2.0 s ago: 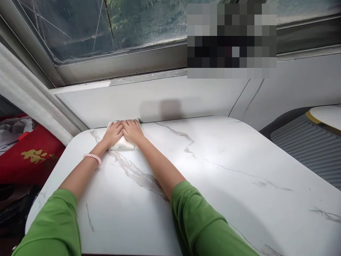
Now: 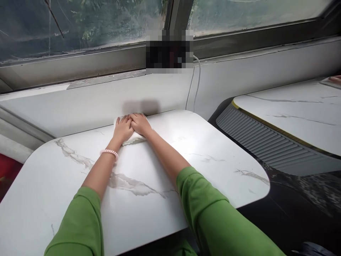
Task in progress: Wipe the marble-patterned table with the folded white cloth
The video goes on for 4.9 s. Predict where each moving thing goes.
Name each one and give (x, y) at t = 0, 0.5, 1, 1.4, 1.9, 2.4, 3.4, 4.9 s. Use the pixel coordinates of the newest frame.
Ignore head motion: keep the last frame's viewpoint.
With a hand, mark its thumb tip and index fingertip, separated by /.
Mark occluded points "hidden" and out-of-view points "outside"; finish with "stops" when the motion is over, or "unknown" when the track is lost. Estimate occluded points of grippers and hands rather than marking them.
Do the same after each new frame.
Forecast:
folded white cloth: (132, 131) (150, 158) (194, 182) (169, 145) (162, 125) (161, 126) (211, 143) (217, 187)
left hand: (132, 123)/(134, 117) (151, 151)/(150, 139) (202, 179)/(194, 158) (175, 138)/(173, 128) (165, 118)/(165, 113) (165, 119)/(165, 114) (221, 139)/(214, 128) (228, 186)/(221, 164)
right hand: (133, 121)/(128, 121) (152, 148)/(144, 144) (200, 173)/(185, 162) (174, 134)/(165, 131) (164, 116)/(159, 115) (165, 117)/(159, 116) (217, 136)/(207, 132) (224, 179)/(211, 169)

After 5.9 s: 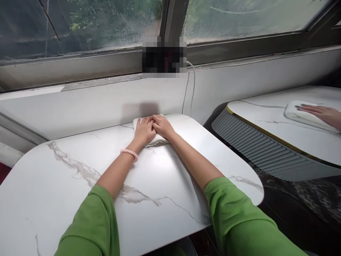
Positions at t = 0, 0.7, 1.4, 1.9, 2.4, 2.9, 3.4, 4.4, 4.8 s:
folded white cloth: (151, 132) (153, 148) (145, 187) (113, 143) (113, 141) (113, 212) (94, 167) (83, 196) outside
left hand: (154, 126)/(154, 119) (155, 142)/(154, 132) (149, 181)/(149, 161) (113, 138)/(117, 130) (113, 137)/(117, 128) (115, 206)/(119, 184) (90, 161)/(94, 148) (80, 189)/(86, 173) (49, 249)/(59, 217)
right hand: (153, 124)/(150, 124) (155, 139)/(149, 136) (149, 175)/(139, 167) (114, 135)/(110, 134) (114, 134)/(110, 133) (119, 201)/(110, 182) (93, 160)/(88, 148) (82, 189)/(79, 171) (52, 248)/(50, 216)

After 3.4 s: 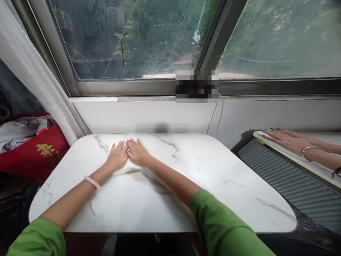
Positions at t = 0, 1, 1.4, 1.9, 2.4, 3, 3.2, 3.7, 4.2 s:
folded white cloth: (127, 158) (119, 177) (100, 207) (98, 156) (100, 146) (74, 193) (68, 201) (84, 159) (97, 145)
left hand: (125, 152)/(129, 143) (118, 170)/(122, 161) (99, 202)/(107, 182) (97, 150)/(103, 143) (99, 140)/(103, 137) (72, 185)/(80, 172) (63, 196)/(75, 181) (83, 154)/(89, 148) (96, 140)/(101, 137)
right hand: (128, 152)/(125, 143) (121, 170)/(118, 157) (101, 202)/(99, 181) (99, 149)/(97, 143) (101, 140)/(101, 134) (73, 186)/(75, 170) (64, 198)/(69, 179) (84, 153)/(83, 148) (98, 140)/(97, 137)

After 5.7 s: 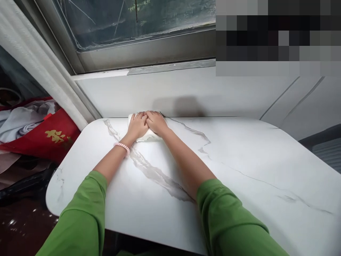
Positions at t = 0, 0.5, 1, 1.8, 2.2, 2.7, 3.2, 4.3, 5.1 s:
folded white cloth: (145, 128) (154, 140) (200, 214) (191, 127) (197, 131) (302, 225) (294, 187) (265, 137) (315, 250)
left hand: (146, 121)/(148, 115) (156, 133)/(156, 124) (208, 213)/(207, 185) (196, 120)/(199, 116) (201, 126)/(200, 118) (336, 233)/(312, 195) (325, 183)/(303, 158) (279, 131)/(274, 120) outside/(334, 218)
right hand: (148, 119)/(143, 118) (158, 131)/(151, 129) (212, 208)/(195, 185) (197, 118)/(189, 117) (203, 123)/(193, 122) (332, 221)/(292, 193) (308, 173)/(282, 154) (278, 128)/(259, 120) (339, 243)/(300, 203)

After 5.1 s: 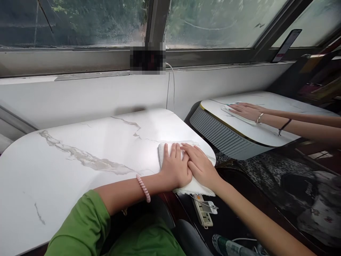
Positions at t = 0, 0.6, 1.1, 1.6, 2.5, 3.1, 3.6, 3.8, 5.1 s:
folded white cloth: (184, 169) (154, 129) (148, 118) (157, 156) (127, 125) (126, 133) (126, 187) (121, 182) (99, 135)
left hand: (189, 165)/(186, 150) (155, 121)/(155, 116) (148, 111)/(150, 109) (159, 153)/(157, 141) (122, 119)/(127, 114) (123, 127)/(126, 122) (122, 182)/(127, 166) (117, 175)/(122, 159) (96, 131)/(98, 124)
right hand: (188, 160)/(177, 149) (155, 119)/(149, 117) (150, 110)/(144, 109) (158, 148)/(151, 140) (126, 118)/(122, 113) (127, 126)/(122, 122) (125, 180)/(119, 164) (119, 172)/(114, 159) (99, 129)/(94, 126)

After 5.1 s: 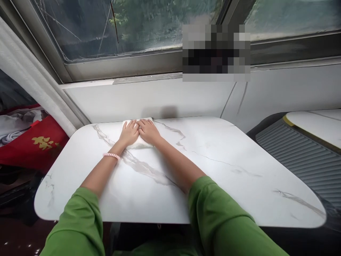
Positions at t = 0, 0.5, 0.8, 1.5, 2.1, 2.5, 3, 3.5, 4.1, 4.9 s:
folded white cloth: (139, 134) (127, 187) (116, 162) (117, 131) (111, 166) (89, 195) (90, 144) (91, 137) (68, 193) (113, 135)
left hand: (137, 130)/(140, 124) (125, 182)/(131, 167) (113, 156)/(118, 145) (114, 125)/(120, 121) (106, 161)/(112, 150) (85, 190)/(92, 172) (87, 139)/(94, 135) (87, 132)/(94, 130) (62, 192)/(72, 173) (111, 130)/(114, 124)
right hand: (141, 128)/(136, 125) (128, 180)/(122, 168) (115, 154)/(111, 147) (117, 124)/(115, 122) (110, 159)/(107, 150) (86, 189)/(83, 175) (88, 138)/(87, 134) (90, 132)/(88, 129) (63, 191)/(61, 176) (114, 129)/(111, 126)

